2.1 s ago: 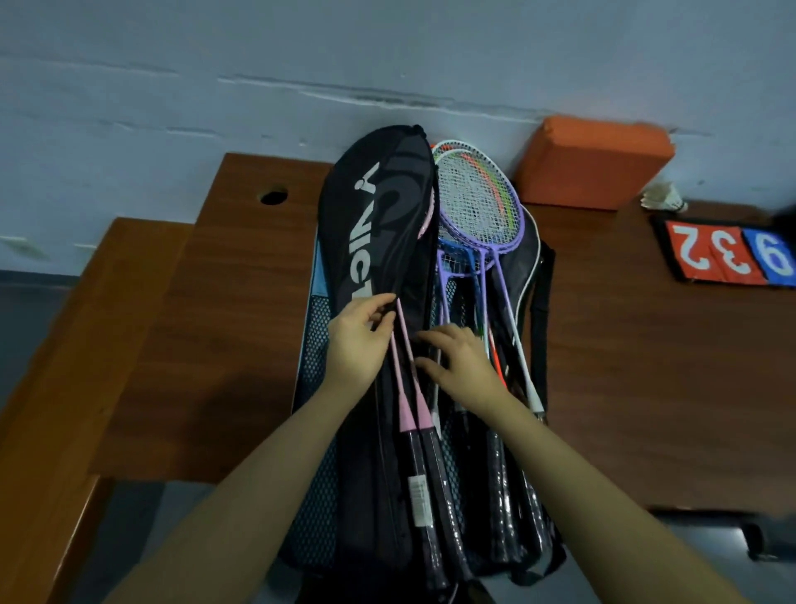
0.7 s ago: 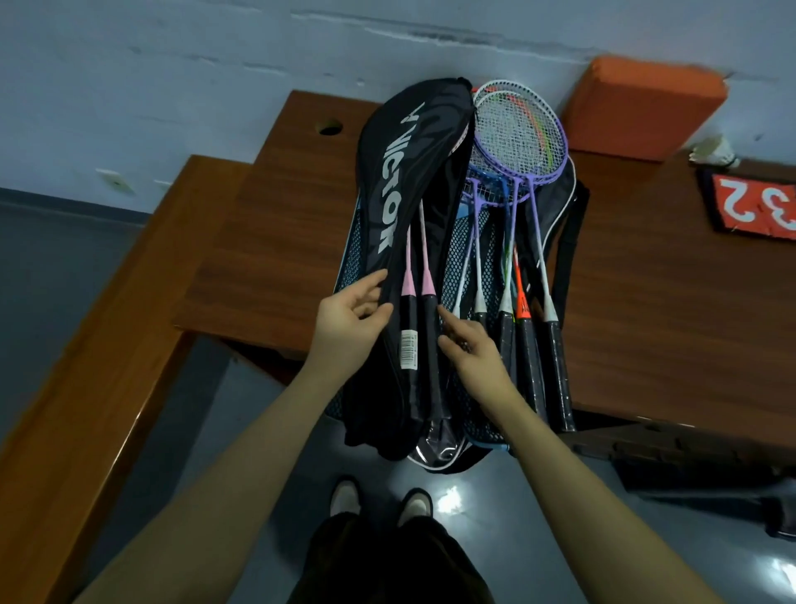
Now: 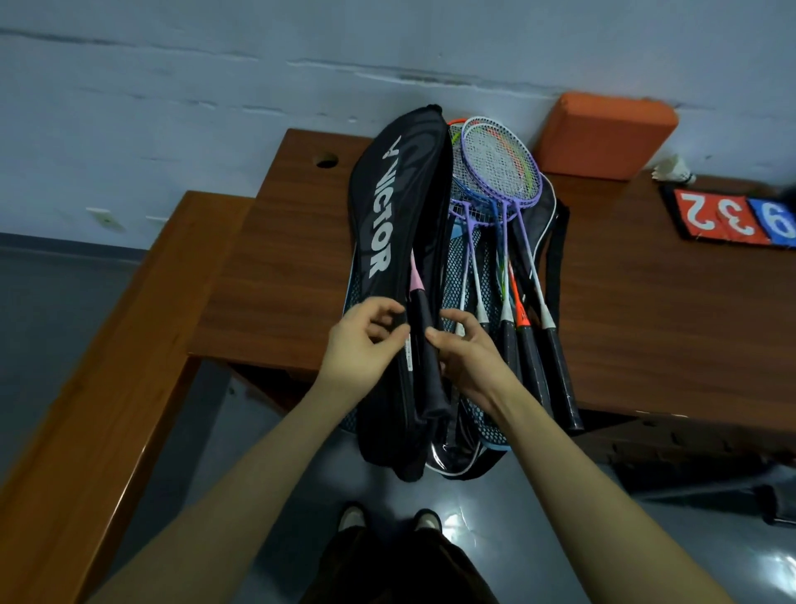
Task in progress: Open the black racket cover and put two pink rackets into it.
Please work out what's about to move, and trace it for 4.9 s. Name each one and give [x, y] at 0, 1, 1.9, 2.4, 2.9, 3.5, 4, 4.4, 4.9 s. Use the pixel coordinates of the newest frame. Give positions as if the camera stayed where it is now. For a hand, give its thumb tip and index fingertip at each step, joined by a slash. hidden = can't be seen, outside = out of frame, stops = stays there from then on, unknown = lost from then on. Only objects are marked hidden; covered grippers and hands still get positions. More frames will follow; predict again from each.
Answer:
black Victor racket cover: [392, 255] [408, 281] [407, 270] [405, 265] [376, 234] [375, 227] [368, 226] [371, 228] [366, 261]
pair of pink rackets: [417, 268] hidden hidden hidden hidden [380, 144] [370, 154] hidden hidden
left hand: [406, 327]/[404, 308] [402, 376]/[393, 353] [370, 214]/[359, 200] [368, 212]/[346, 197] [370, 130]/[367, 120] [377, 118]/[372, 109] [347, 105]/[352, 89] [355, 101]/[365, 109] [345, 117]/[352, 117]
right hand: [422, 334]/[434, 315] [434, 349]/[450, 359] [432, 205]/[447, 197] [428, 187]/[435, 174] [384, 165]/[389, 148] [399, 124]/[397, 115] [378, 106]/[374, 107] [374, 112]/[374, 116] [396, 191]/[392, 190]

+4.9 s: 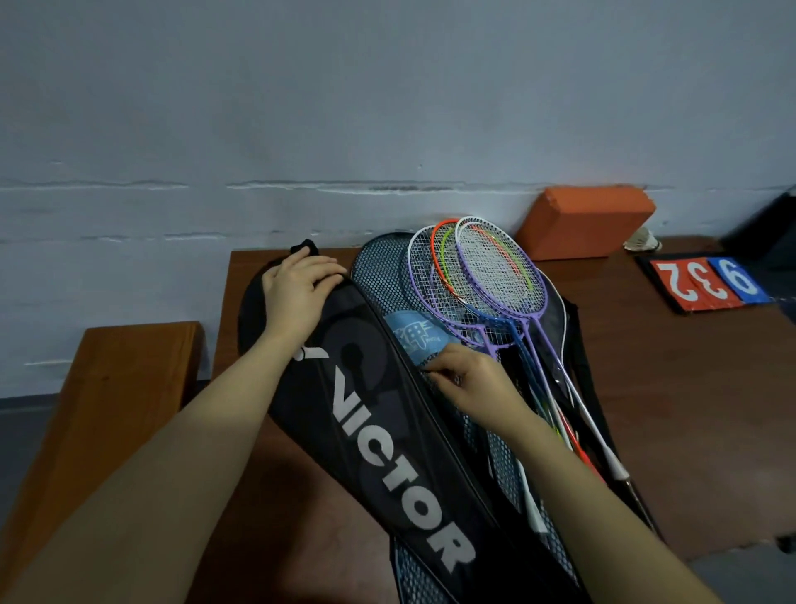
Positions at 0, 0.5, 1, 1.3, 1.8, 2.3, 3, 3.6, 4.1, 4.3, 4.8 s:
black Victor racket cover: [417, 479] [398, 476] [401, 476] [403, 464] [394, 439] [413, 473] [428, 478] [420, 446] [375, 447] [366, 444] [360, 468]
left hand: [336, 273]/[342, 269] [379, 340]/[382, 341] [375, 332]/[375, 332] [417, 404]/[421, 401] [387, 366]/[389, 365] [465, 452]/[469, 435] [541, 504]/[536, 493] [525, 458]/[521, 453] [428, 486]/[392, 448] [411, 496]/[361, 462] [358, 501]/[329, 463]
right hand: [431, 371]/[422, 367] [407, 361]/[402, 360] [450, 430]/[447, 426] [442, 414]/[437, 411] [501, 455]/[496, 453] [517, 475]/[510, 473] [593, 538]/[588, 540] [643, 569]/[646, 574] [486, 489]/[482, 444] [455, 484]/[449, 441] [422, 508]/[411, 462]

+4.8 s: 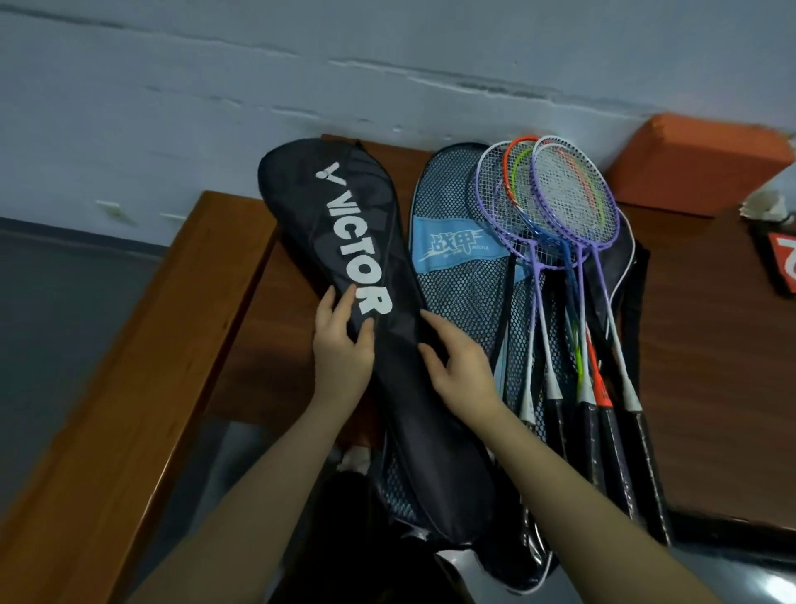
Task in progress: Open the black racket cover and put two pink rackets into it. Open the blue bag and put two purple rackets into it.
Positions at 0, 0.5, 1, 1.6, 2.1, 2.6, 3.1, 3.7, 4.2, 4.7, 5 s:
black Victor racket cover: [379, 305] [355, 297] [325, 298] [321, 303] stops
blue mesh racket bag: [460, 305] [460, 305] [460, 305] [460, 305] [451, 328] [444, 327] [439, 329] [434, 332] [438, 337] [420, 321] [394, 311]
left hand: [369, 319]/[353, 284] [333, 299]/[323, 264] [294, 341]/[288, 313] [370, 338]/[370, 321] [459, 350]/[450, 327] [435, 321]/[415, 298] [406, 317]/[407, 291] [414, 303]/[409, 295] [448, 266]/[440, 248] [440, 243]/[440, 223] [417, 245]/[413, 227]
right hand: [421, 344]/[422, 308] [372, 343]/[389, 310] [339, 344]/[354, 314] [420, 329]/[427, 315] [497, 339]/[508, 324] [494, 313]/[499, 285] [480, 317]/[499, 303] [468, 293]/[472, 264] [454, 310]/[457, 280] [494, 252]/[501, 249] [470, 229]/[492, 218]

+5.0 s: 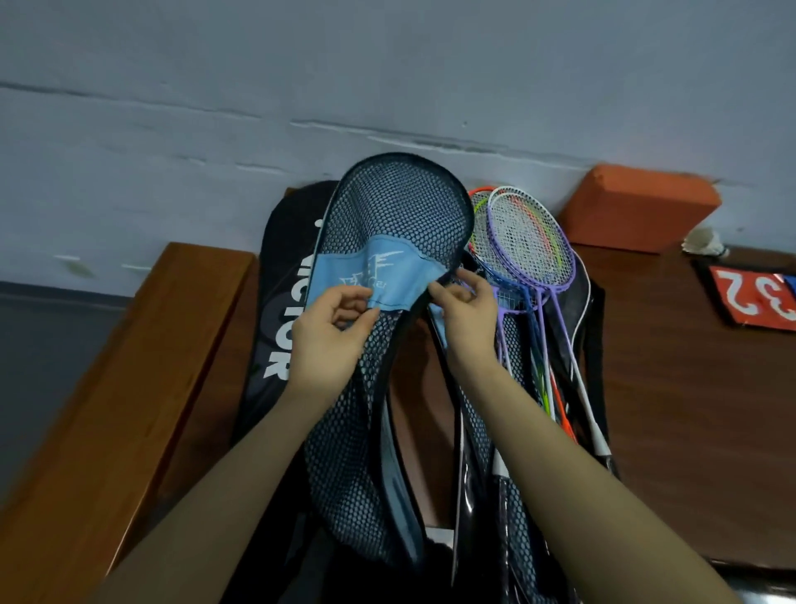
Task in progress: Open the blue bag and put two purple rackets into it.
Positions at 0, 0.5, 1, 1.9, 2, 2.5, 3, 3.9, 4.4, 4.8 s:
blue mesh racket bag: [361, 367] [407, 341] [413, 357] [456, 359] [454, 364] [448, 363] [457, 361] [458, 354] [457, 359] [464, 369]
pair of purple rackets: [555, 334] [555, 334] [555, 334] [555, 334] [555, 334] [555, 334] [553, 331] [550, 327] [563, 316] [618, 313]
left hand: [376, 308]/[371, 291] [419, 267]/[412, 262] [427, 295]/[426, 277] [421, 324]/[418, 282] [423, 321]/[414, 276] [425, 327]/[407, 280] [456, 326]/[444, 283] [447, 320]/[436, 280] [445, 319]/[430, 280] [468, 309]/[453, 269]
right hand: [431, 285]/[452, 273] [454, 200]/[465, 166] [461, 271]/[458, 250] [484, 280]/[474, 267] [482, 288]/[479, 273] [505, 316]/[502, 297] [565, 349]/[566, 332] [536, 326]/[553, 315] [555, 319]/[563, 292] [607, 318]/[613, 292]

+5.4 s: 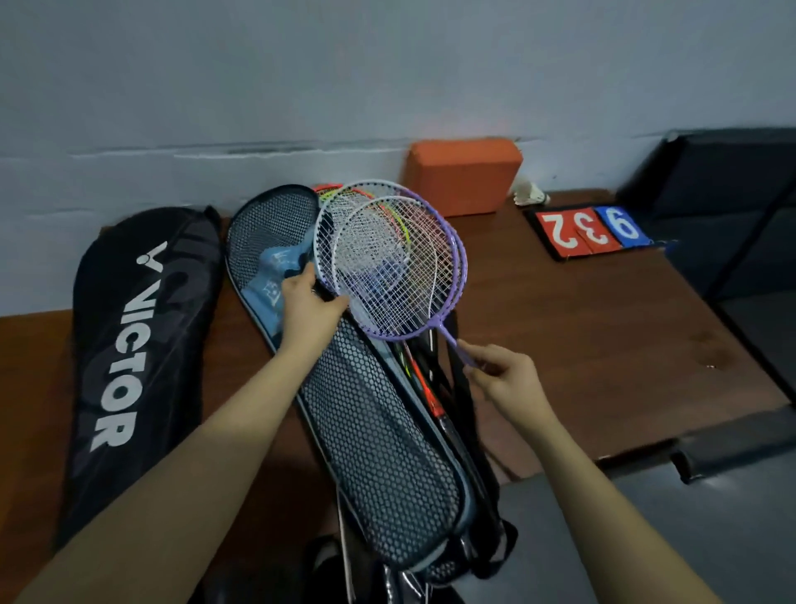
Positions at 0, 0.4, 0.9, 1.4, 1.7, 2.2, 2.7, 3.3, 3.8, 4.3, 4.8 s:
blue mesh racket bag: [348, 380] [355, 381] [356, 388] [325, 378] [311, 375] [278, 370] [272, 375] [282, 393] [287, 385] [274, 401] [263, 414]
pair of purple rackets: [470, 361] [477, 387] [437, 386] [385, 366] [351, 356] [315, 344] [308, 360] [319, 385] [322, 384] [309, 393] [302, 398]
left hand: [356, 291]/[323, 258] [351, 296]/[320, 252] [369, 307]/[341, 259] [338, 339]/[328, 289] [322, 353]/[319, 326] [284, 357]/[280, 330] [298, 403]/[293, 363] [314, 479]/[315, 449] [340, 485]/[328, 438] [310, 501]/[315, 475] [301, 520]/[312, 497]
right hand: [468, 371]/[458, 340] [471, 398]/[460, 371] [433, 393]/[427, 372] [387, 372]/[382, 355] [353, 364]/[354, 348] [322, 352]/[323, 337] [351, 398]/[347, 381] [364, 483]/[368, 453] [367, 475]/[372, 463] [338, 491]/[360, 482] [361, 492]/[373, 486]

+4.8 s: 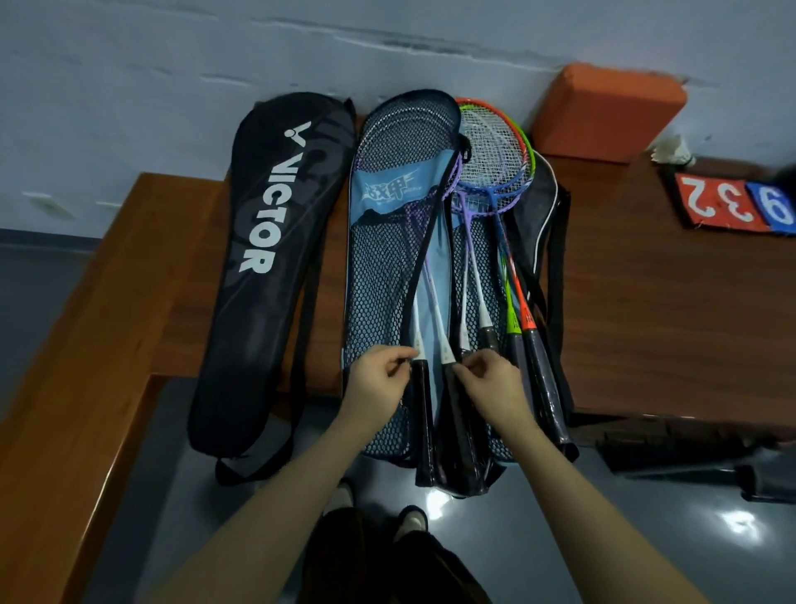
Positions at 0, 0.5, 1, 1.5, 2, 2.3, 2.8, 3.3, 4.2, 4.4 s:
blue mesh racket bag: [392, 268] [393, 270] [393, 268] [393, 264] [396, 269] [406, 261] [416, 252] [443, 269] [456, 294] [459, 297]
pair of purple rackets: [423, 268] [417, 277] [415, 279] [403, 265] [398, 256] [406, 240] [411, 220] [444, 237] [464, 275] [470, 283]
left hand: [405, 364]/[417, 349] [420, 400]/[407, 349] [449, 403]/[405, 343] [424, 385]/[381, 324] [421, 360]/[375, 304] [436, 345]/[381, 294] [443, 296]/[387, 258] [412, 341]/[409, 299] [475, 368]/[476, 351] [485, 372]/[491, 359]
right hand: [453, 364]/[462, 365] [448, 361]/[454, 352] [443, 343]/[451, 341] [451, 333]/[456, 316] [442, 353]/[444, 361] [455, 348]/[455, 332] [452, 426]/[439, 348] [486, 422]/[482, 345] [474, 402]/[490, 378] [474, 408]/[495, 387]

